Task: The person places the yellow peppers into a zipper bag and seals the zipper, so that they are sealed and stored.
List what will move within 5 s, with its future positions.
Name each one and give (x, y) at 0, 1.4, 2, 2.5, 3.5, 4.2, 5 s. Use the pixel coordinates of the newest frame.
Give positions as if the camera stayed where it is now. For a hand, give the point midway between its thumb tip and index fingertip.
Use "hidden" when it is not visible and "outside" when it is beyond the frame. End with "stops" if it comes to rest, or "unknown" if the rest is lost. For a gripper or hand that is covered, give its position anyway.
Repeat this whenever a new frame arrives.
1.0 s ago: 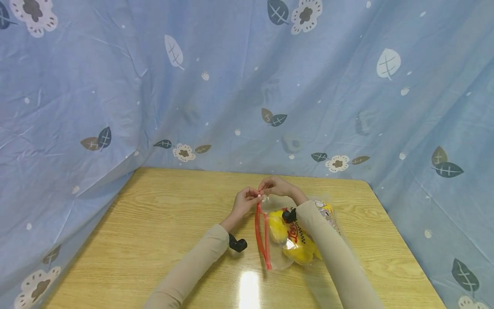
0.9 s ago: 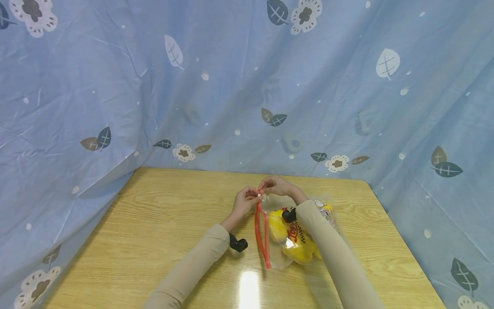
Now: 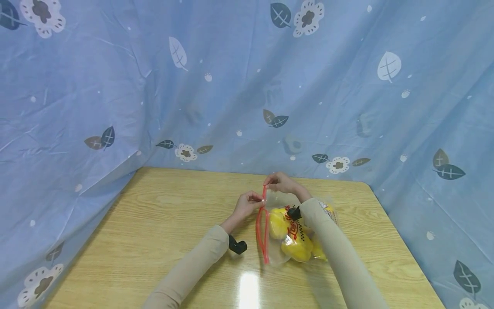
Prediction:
left hand: (267, 201) (268, 210) (269, 211) (269, 212) (270, 226) (266, 239) (266, 256)
right hand: (267, 187) (272, 184) (271, 187) (272, 186) (276, 181) stops

